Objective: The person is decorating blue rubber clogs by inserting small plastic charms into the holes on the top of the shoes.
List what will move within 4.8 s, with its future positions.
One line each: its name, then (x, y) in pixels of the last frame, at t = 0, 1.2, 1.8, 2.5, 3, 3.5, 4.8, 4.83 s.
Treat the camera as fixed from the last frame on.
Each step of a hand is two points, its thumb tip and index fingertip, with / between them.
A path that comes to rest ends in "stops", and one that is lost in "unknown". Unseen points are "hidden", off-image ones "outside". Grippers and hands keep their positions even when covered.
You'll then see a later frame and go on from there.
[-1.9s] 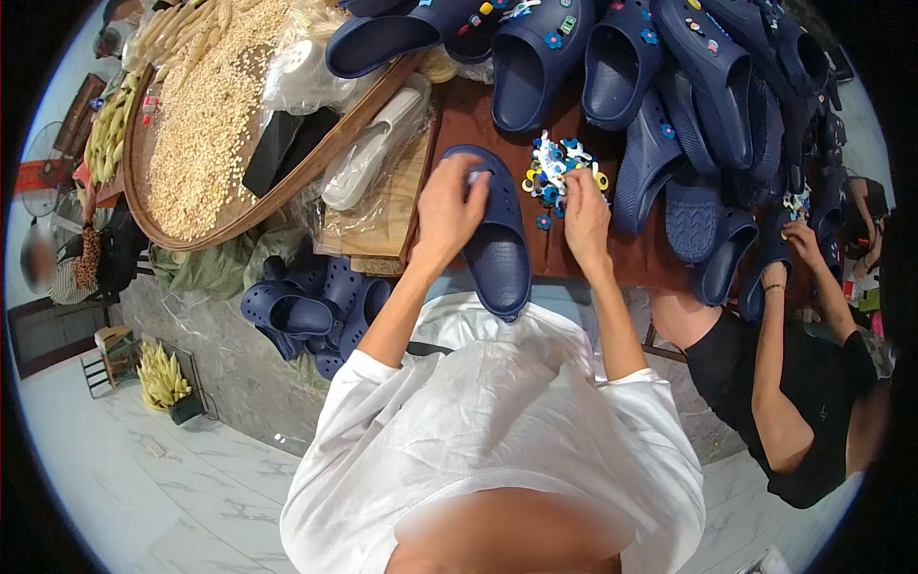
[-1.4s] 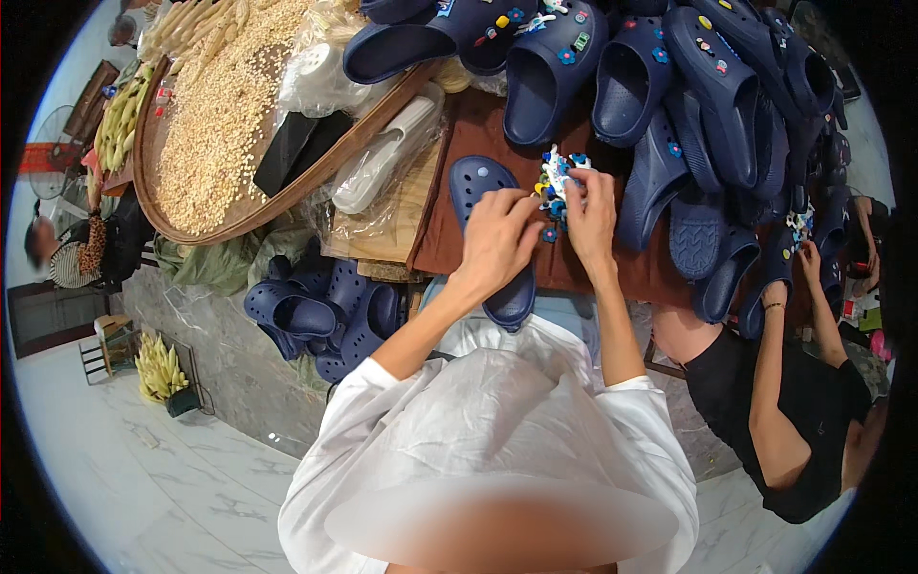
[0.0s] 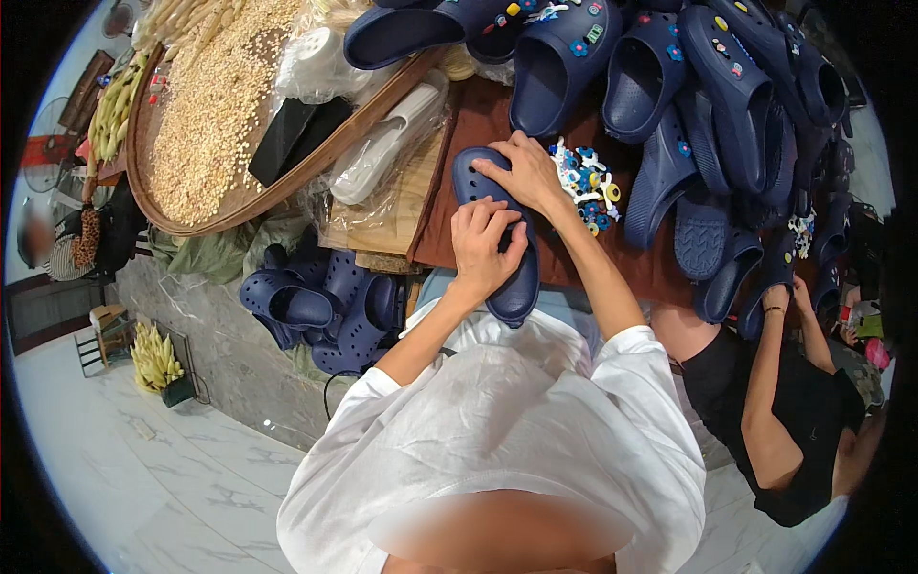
navy blue rubber clog: (498, 234) (498, 235) (488, 222) (454, 155) (453, 159) stops
navy blue rubber clog: (733, 96) (733, 96) (733, 96) (733, 96) (739, 99) (732, 102) (521, 247) (522, 248)
round yellow charm: (721, 24) (721, 24) (721, 24) (721, 24) (721, 24) (727, 24) (514, 175) (514, 175)
small dark figure charm: (720, 47) (720, 47) (720, 47) (720, 47) (720, 47) (712, 51) (489, 219) (489, 219)
left hand: (518, 226)/(516, 216) (521, 230)/(515, 217) (461, 215)/(470, 191) (437, 178)/(437, 148) (464, 187)/(459, 149) (466, 181)/(459, 144) (501, 234)/(490, 204) (502, 233)/(490, 204)
right hand: (478, 166)/(494, 147) (504, 175)/(506, 164) (573, 203)/(573, 190) (583, 216)/(581, 206) (706, 104)/(750, 99) (707, 110)/(728, 110) (562, 230)/(564, 217) (562, 228)/(564, 215)

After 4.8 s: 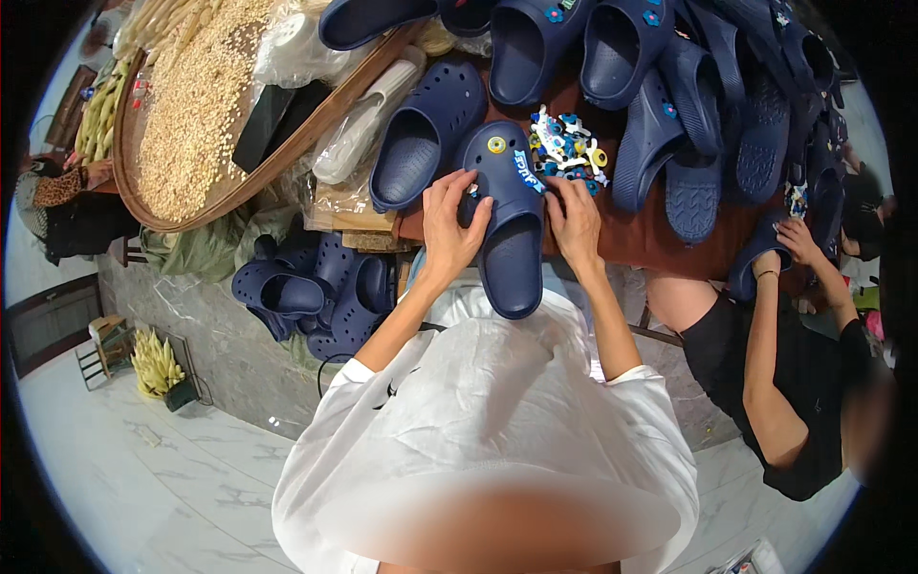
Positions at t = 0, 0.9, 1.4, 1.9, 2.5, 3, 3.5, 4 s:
blue and white lettering charm: (528, 171) (532, 151) hidden hidden hidden hidden hidden hidden
left hand: (486, 202)/(473, 174) (475, 181)/(458, 170) (469, 186)/(465, 176) (480, 188)/(468, 177) (477, 179)/(462, 174) unknown
right hand: (548, 196)/(549, 183) (535, 154)/(541, 152) (553, 155)/(552, 151) (532, 184)/(532, 183) (483, 144)/(508, 125) (492, 131)/(501, 125) (557, 141)/(561, 128) (493, 222)/(503, 189)

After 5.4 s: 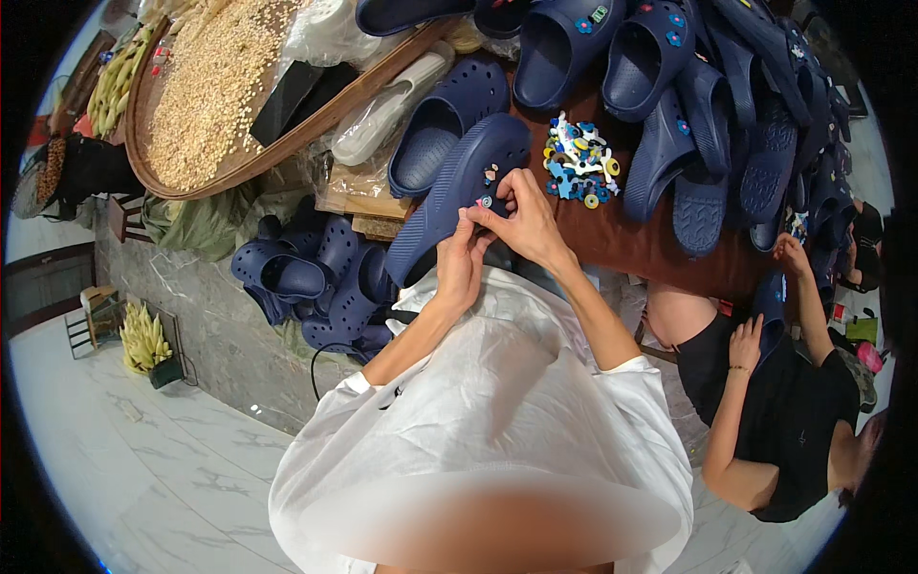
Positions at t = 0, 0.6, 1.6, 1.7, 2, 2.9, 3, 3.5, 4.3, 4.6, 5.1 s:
navy blue rubber clog: (456, 198) (459, 191) (459, 185) (461, 185) (461, 183) (462, 175) (461, 175) (423, 207) (285, 329) (326, 328) (318, 306)
small dark figure charm: (491, 174) (498, 173) (505, 159) (510, 158) (518, 156) (543, 153) hidden hidden hidden hidden hidden
small pink and blue charm: (485, 204) (517, 176) hidden hidden hidden hidden hidden hidden hidden hidden hidden
left hand: (461, 213)/(482, 206) (467, 204)/(481, 194) (464, 184)/(478, 167) (467, 185)/(482, 168) (475, 183)/(487, 168) (457, 163)/(487, 154) (457, 161)/(483, 151) (458, 190)/(461, 177) (279, 352)/(287, 340) (307, 343)/(311, 332) (306, 321)/(320, 306)
right hand: (468, 214)/(503, 195) (517, 177)/(518, 184) (491, 161)/(512, 167) (502, 159)/(514, 167) (513, 161)/(520, 170) (551, 147)/(534, 155) (555, 149)/(544, 155) (588, 162)/(606, 152) (506, 204)/(505, 190) (509, 207)/(508, 191) (512, 210)/(510, 197)

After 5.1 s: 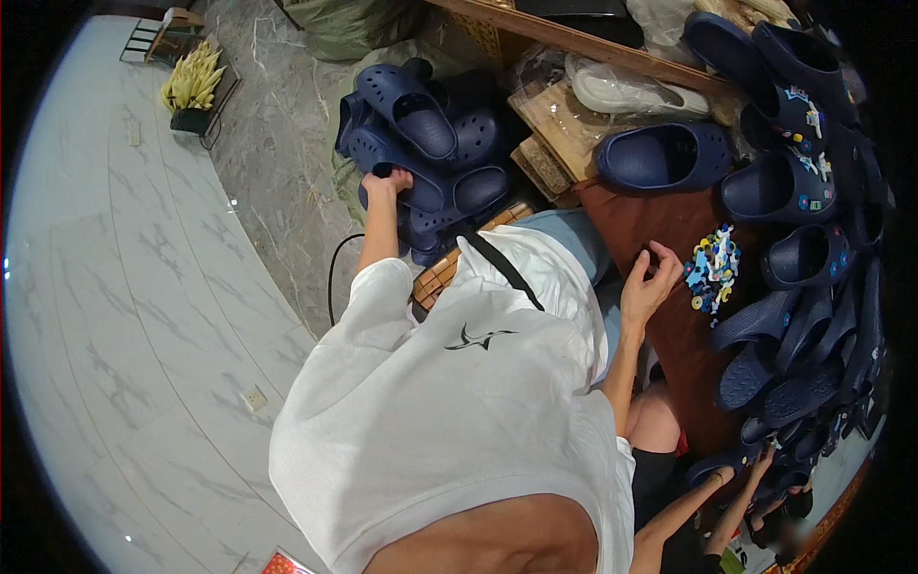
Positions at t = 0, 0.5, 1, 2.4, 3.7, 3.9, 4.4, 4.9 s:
navy blue rubber clog: (664, 156) (664, 156) (664, 156) (662, 205) (633, 207) (624, 204) (605, 216) (608, 210)
white and blue astronaut charm: hidden hidden hidden hidden (691, 221) (686, 224) (675, 235) (674, 229)
left hand: (369, 172)/(393, 171) (368, 176)/(380, 173) (553, 133)/(560, 121) (663, 237)/(672, 215) (652, 231)/(666, 223) (646, 233)/(649, 229) (638, 240)/(649, 240) (650, 249)/(660, 244)
right hand: (646, 253)/(653, 243) (641, 250)/(649, 241) (635, 258)/(640, 252) (626, 272)/(628, 255) (694, 224)/(701, 221) (689, 227)/(695, 225) (675, 237)/(682, 233) (678, 229)/(680, 231)

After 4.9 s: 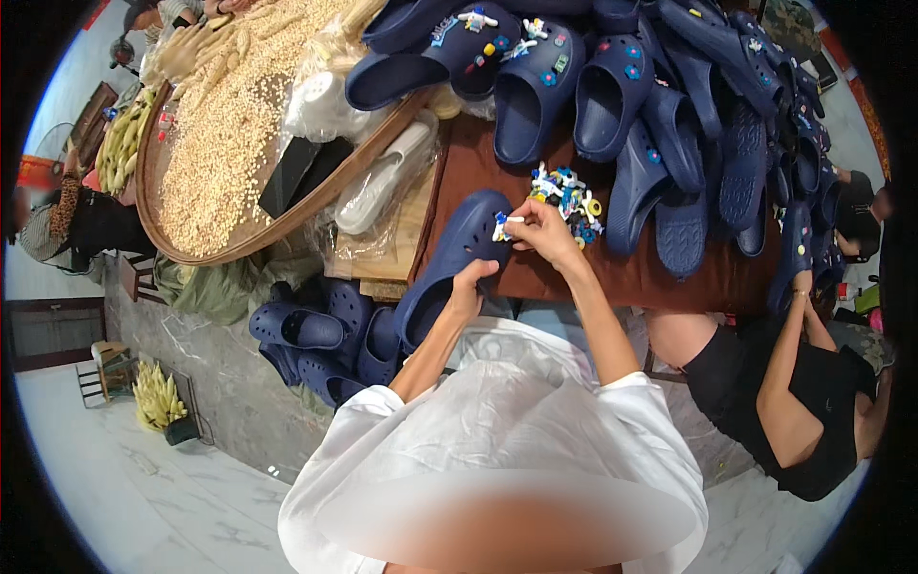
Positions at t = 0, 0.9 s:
navy blue rubber clog: (455, 268) (470, 280)

